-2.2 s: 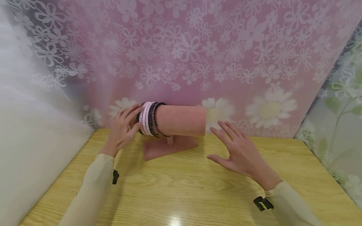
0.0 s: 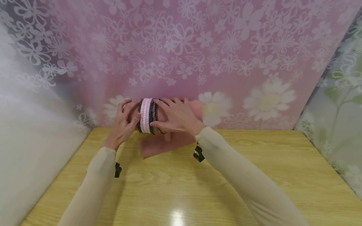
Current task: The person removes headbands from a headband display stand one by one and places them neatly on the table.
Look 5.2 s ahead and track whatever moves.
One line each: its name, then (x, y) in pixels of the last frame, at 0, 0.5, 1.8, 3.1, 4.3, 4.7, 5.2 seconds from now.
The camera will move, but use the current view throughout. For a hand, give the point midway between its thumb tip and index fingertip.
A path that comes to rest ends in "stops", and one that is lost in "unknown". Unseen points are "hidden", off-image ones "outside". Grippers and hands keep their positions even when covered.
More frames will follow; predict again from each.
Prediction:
brown toothed headband: (156, 116) (158, 115) (160, 115) (170, 115) (179, 116) (182, 116) (186, 116)
right hand: (158, 112) (159, 112) (161, 112) (173, 113) (181, 113) (184, 113) (188, 113)

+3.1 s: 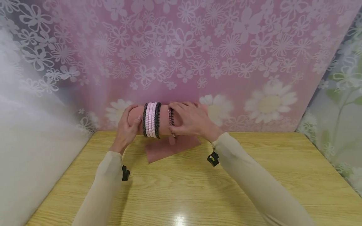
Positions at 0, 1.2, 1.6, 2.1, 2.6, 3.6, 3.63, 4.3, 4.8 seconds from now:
brown toothed headband: (171, 119) (179, 119) (183, 119) (186, 119) (190, 119) (197, 119) (198, 119) (202, 118) (203, 117)
right hand: (173, 116) (182, 116) (185, 116) (189, 116) (192, 116) (198, 117) (199, 117) (203, 116) (206, 117)

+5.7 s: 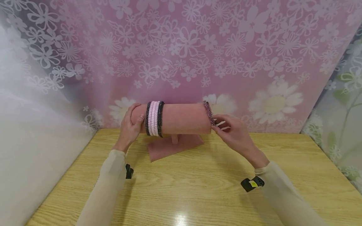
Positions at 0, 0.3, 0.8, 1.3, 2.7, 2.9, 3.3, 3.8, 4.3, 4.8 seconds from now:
brown toothed headband: (210, 114) (215, 115) (228, 121) (240, 134) (265, 143) (267, 143) (275, 144) (283, 144) (290, 145) (296, 146)
right hand: (216, 123) (222, 126) (234, 133) (243, 144) (270, 153) (273, 153) (281, 154) (290, 156) (297, 156) (301, 156)

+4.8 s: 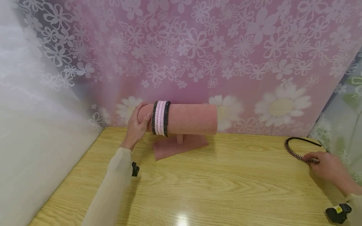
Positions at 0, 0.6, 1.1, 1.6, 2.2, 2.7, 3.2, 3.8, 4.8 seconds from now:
right hand: (308, 161) (288, 151) (274, 146) (265, 143) (253, 136) (241, 131) (228, 128) (212, 119) (189, 109)

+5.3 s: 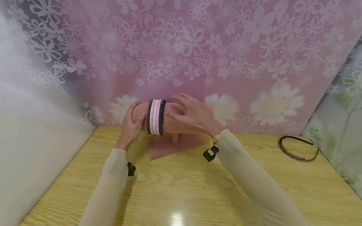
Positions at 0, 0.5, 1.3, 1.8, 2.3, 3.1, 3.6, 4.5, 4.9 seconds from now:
black toothed headband: (162, 117) (162, 117) (162, 117) (163, 117) (166, 116) (167, 116) (170, 117) (175, 117) (179, 117)
right hand: (172, 107) (169, 107) (165, 110) (167, 110) (168, 110) (169, 111) (172, 111) (178, 113) (181, 113)

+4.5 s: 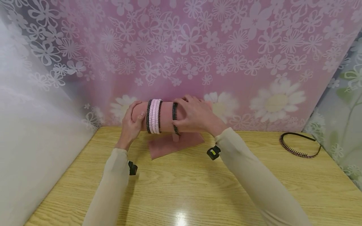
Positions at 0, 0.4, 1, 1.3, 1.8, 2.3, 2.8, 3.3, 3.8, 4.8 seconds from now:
black toothed headband: (175, 116) (178, 116) (183, 116) (186, 116) (190, 116) (193, 116) (196, 116) (200, 116) (204, 116) (208, 115)
right hand: (177, 112) (180, 112) (185, 112) (188, 112) (192, 112) (195, 113) (198, 113) (201, 112) (205, 112) (211, 114)

